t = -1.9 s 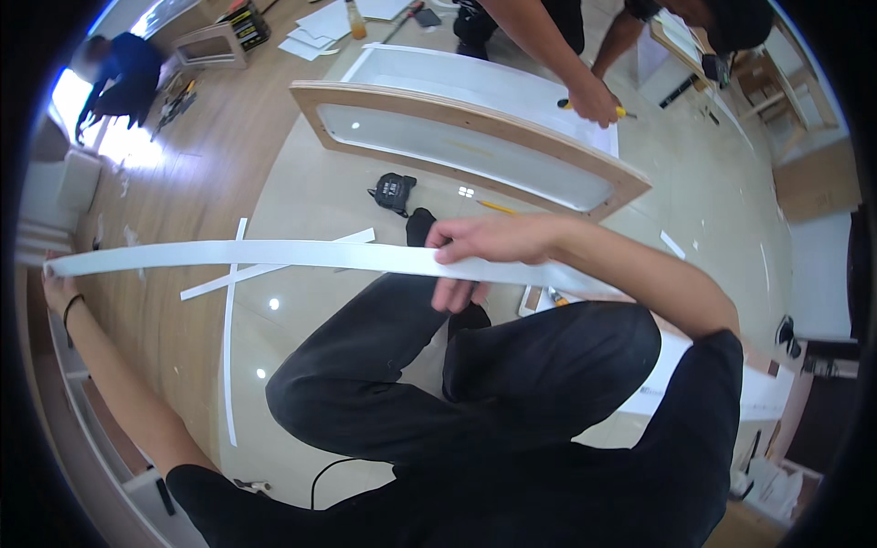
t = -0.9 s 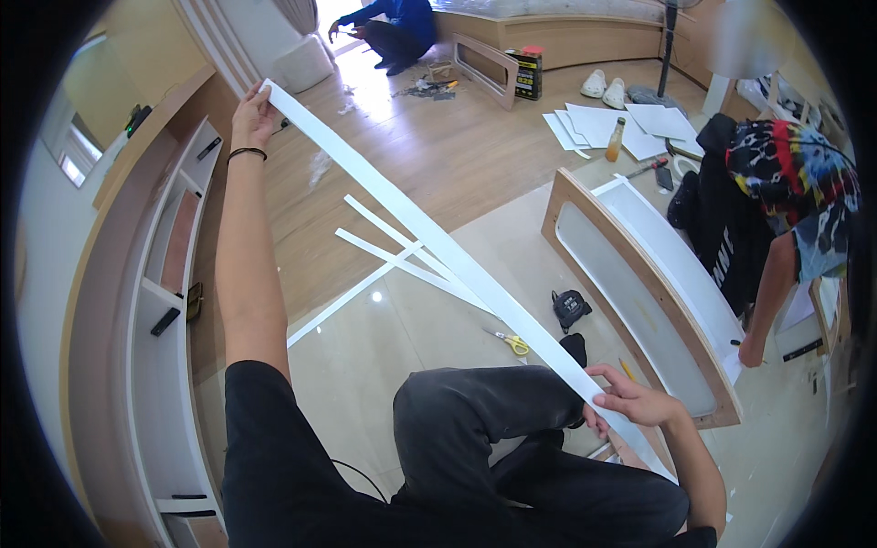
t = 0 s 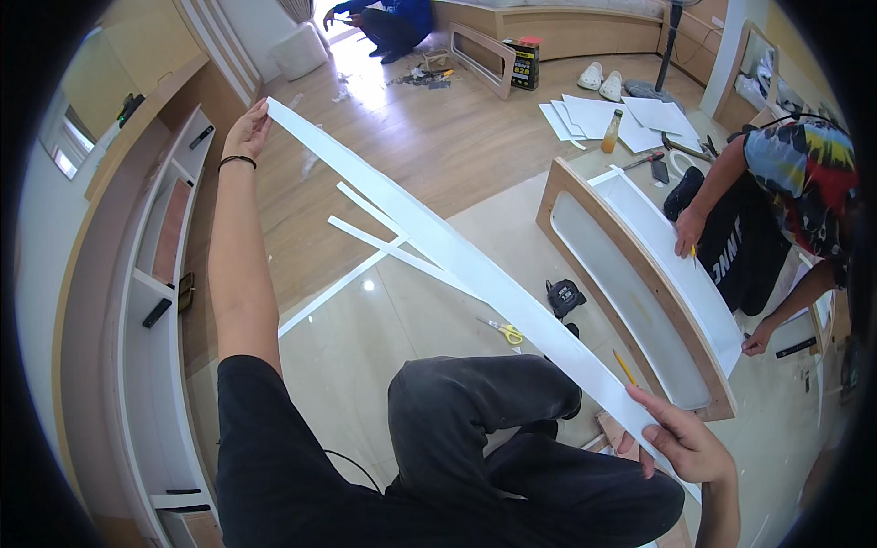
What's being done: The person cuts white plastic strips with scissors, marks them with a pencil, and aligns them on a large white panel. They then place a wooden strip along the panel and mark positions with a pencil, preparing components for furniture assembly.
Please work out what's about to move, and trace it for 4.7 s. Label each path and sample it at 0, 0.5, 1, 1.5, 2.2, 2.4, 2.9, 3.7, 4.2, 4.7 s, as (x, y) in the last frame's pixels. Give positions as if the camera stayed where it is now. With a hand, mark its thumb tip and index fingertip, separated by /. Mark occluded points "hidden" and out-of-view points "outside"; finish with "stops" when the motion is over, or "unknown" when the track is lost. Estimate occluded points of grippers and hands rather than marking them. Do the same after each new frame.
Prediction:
long white plastic strip: (463, 260) (466, 271) (482, 343) (573, 364) (567, 385) (560, 418) (538, 420) (563, 414) (581, 407) (570, 415)
yellow-handled scissors: (504, 330) (504, 330) (504, 330) (504, 330) (497, 327) (495, 326) (490, 324) (649, 432) (562, 452) (565, 451)
left hand: (263, 102)/(264, 98) (266, 113)/(268, 109) (295, 208)/(299, 207) (495, 215)/(505, 214) (605, 415)/(581, 419) (576, 424)/(538, 432) (530, 418)/(503, 425) (537, 419)/(521, 431) (553, 417)/(540, 429) (552, 422)/(538, 432)
right hand: (648, 433)/(625, 390) (655, 439)/(633, 395) (628, 426)/(598, 391) (615, 393)/(592, 373) (609, 403)/(618, 391) (583, 408)/(576, 394) (500, 335)/(500, 330) (623, 450)/(639, 416) (536, 473)/(555, 449) (540, 465)/(551, 445)

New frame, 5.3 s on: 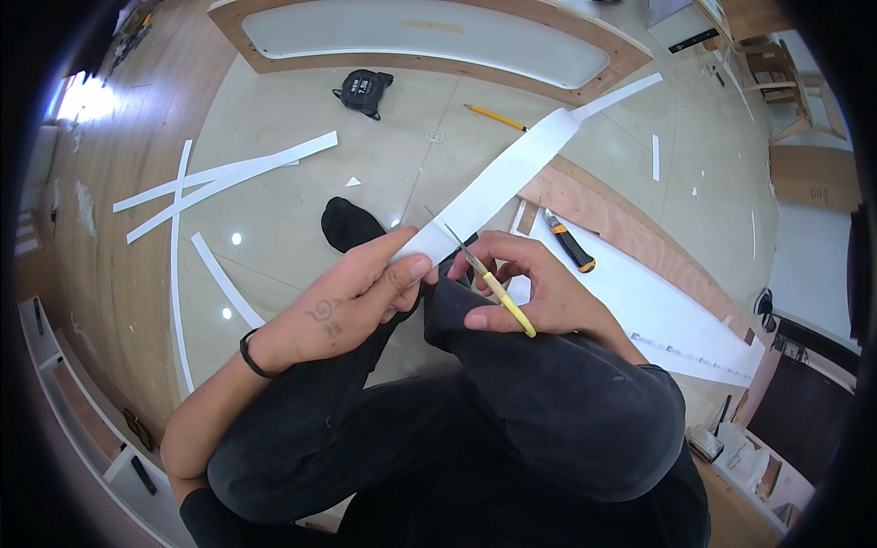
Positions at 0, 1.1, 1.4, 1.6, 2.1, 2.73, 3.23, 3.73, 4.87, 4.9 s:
long white plastic strip: (445, 230) (444, 245) (443, 247) (442, 243) (449, 247) (459, 254) (466, 253) (470, 258) (168, 271) (165, 260)
yellow-handled scissors: (489, 279) (488, 284) (489, 285) (493, 283) (496, 283) (499, 287) (501, 286) (501, 289) (487, 215) (487, 203)
left hand: (430, 256)/(432, 276) (432, 261)/(443, 284) (436, 263)/(447, 278) (434, 258)/(446, 285) (441, 263)/(446, 297) (447, 274)/(442, 306) (453, 280)/(443, 311) (459, 287)/(445, 315) (196, 182)/(198, 158) (178, 174)/(178, 156)
right hand: (465, 324)/(458, 277) (473, 336)/(460, 292) (473, 330)/(466, 284) (477, 322)/(481, 284) (478, 317)/(502, 293) (473, 333)/(510, 298) (472, 337)/(510, 297) (468, 338)/(482, 290) (482, 249)/(503, 211) (482, 237)/(503, 196)

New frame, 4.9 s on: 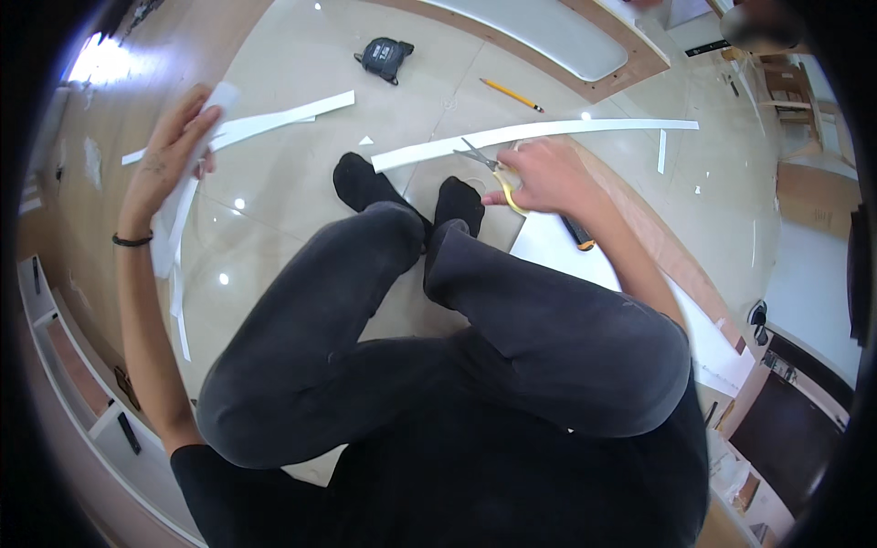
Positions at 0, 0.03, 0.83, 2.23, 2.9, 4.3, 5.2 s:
long white plastic strip: (178, 205) (176, 197) (224, 56) (207, 54) stops
white plastic strip with printed text: (541, 130) (541, 130) (539, 118) hidden hidden (127, 114) (88, 186)
yellow-handled scissors: (496, 171) (496, 161) (444, 146) hidden outside (364, 97) (352, 83)
left hand: (223, 113)/(225, 95) (204, 107)/(204, 93) (162, 49)/(158, 51) unknown
right hand: (489, 202)/(512, 170) (490, 192)/(512, 157) (460, 150)/(448, 139) unknown

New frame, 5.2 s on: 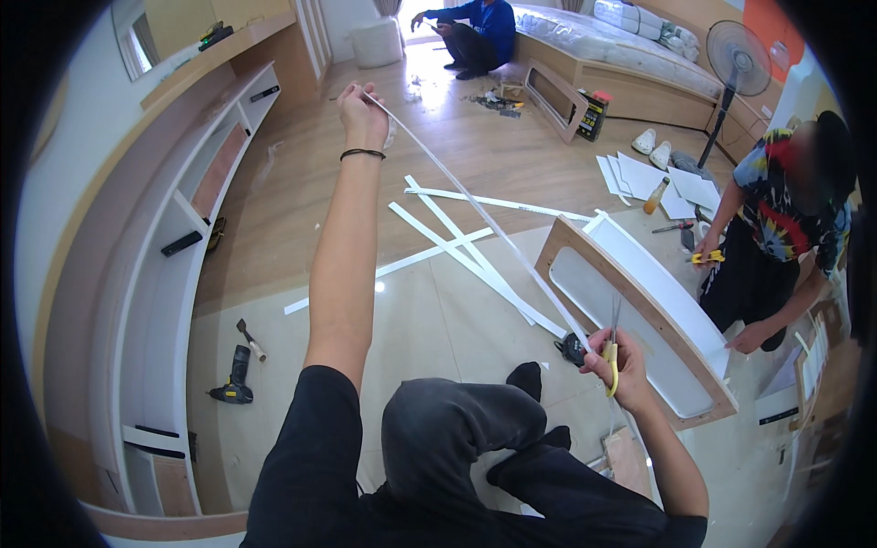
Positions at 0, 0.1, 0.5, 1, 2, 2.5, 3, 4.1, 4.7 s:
white plastic strip with printed text: (493, 226) (493, 226) (496, 227) (503, 241) (465, 266) (461, 267) (447, 324) (580, 428) (590, 390)
yellow-handled scissors: (611, 349) (609, 350) (616, 351) (615, 356) (586, 381) (583, 382) (575, 384) (557, 378) (602, 356)
left hand: (356, 86)/(355, 83) (354, 82)/(353, 80) (355, 77)/(353, 79) (345, 76)/(349, 72) (307, 101)/(312, 96) (308, 101)/(304, 98) (268, 143)/(274, 144) (553, 423)/(565, 419) (576, 392)/(585, 363)
right hand: (586, 357)/(592, 346) (584, 357)/(589, 345) (591, 355)/(592, 345) (599, 367)/(590, 354) (575, 396)/(565, 386) (573, 392)/(562, 391) (555, 396)/(537, 368) (546, 385)/(532, 369) (591, 381)/(588, 360)

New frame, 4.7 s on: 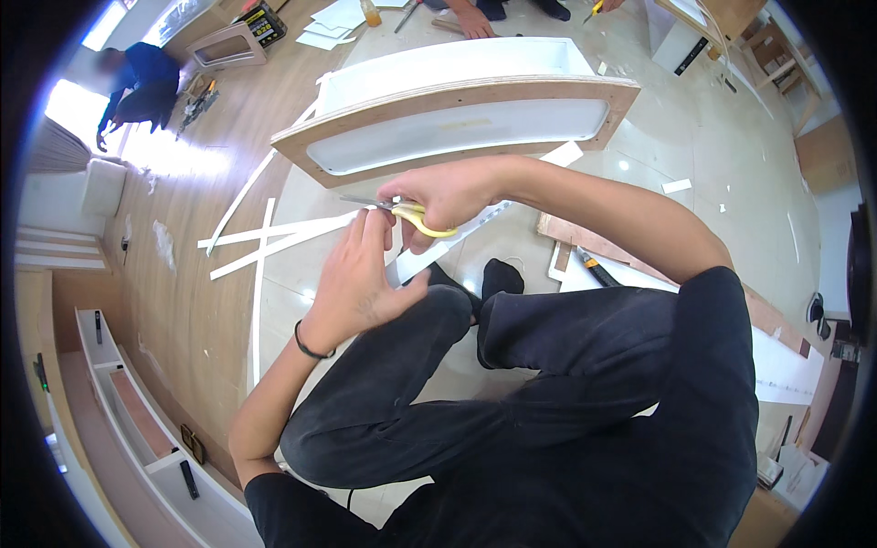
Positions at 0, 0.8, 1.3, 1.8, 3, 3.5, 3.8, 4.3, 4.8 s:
white plastic strip with printed text: (432, 252) (405, 233) (292, 191) (319, 186) (307, 191) (312, 199) (317, 201) (317, 204) (329, 210)
yellow-handled scissors: (404, 211) (394, 194) (374, 191) (374, 169) (392, 194) (403, 178) (400, 182) (408, 186) (416, 193)
left hand: (418, 272)/(394, 240) (415, 235)/(424, 248) (302, 200)/(333, 226) (353, 213)/(361, 213) (310, 202)/(348, 233) (303, 199)/(348, 238) (318, 203)/(359, 241) (324, 206)/(362, 249) (342, 211)/(372, 258)
right hand: (418, 247)/(399, 229) (394, 207)/(365, 169) (352, 216)/(355, 169) (355, 210)/(369, 177) (392, 224)/(378, 192) (409, 235)/(400, 190) (411, 238)/(406, 200) (421, 229)/(422, 196) (422, 242)/(433, 192)

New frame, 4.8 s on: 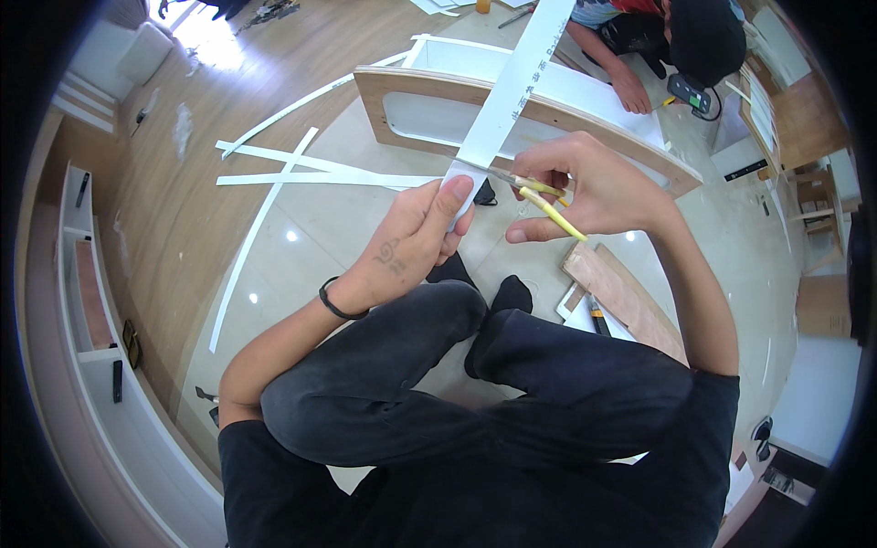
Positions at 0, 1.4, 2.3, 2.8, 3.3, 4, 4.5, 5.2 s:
white plastic strip with printed text: (469, 164) (493, 189) (342, 168) (321, 167) (338, 203) stops
yellow-handled scissors: (523, 189) (516, 194) (535, 285) (541, 292) (485, 247) (468, 215) (438, 234) (348, 237)
left hand: (461, 171)/(456, 231) (467, 186)/(459, 241) outside (378, 181)/(392, 159) (482, 231)/(461, 233) (456, 211)/(465, 226) (443, 204)/(450, 210) (338, 210)/(328, 227)
right hand: (515, 237)/(533, 195) (505, 243)/(536, 211) (553, 302)/(547, 275) (556, 304)/(544, 279) (478, 264)/(495, 240) (454, 231)/(455, 224) (467, 287)/(467, 250) (585, 404)/(604, 401)

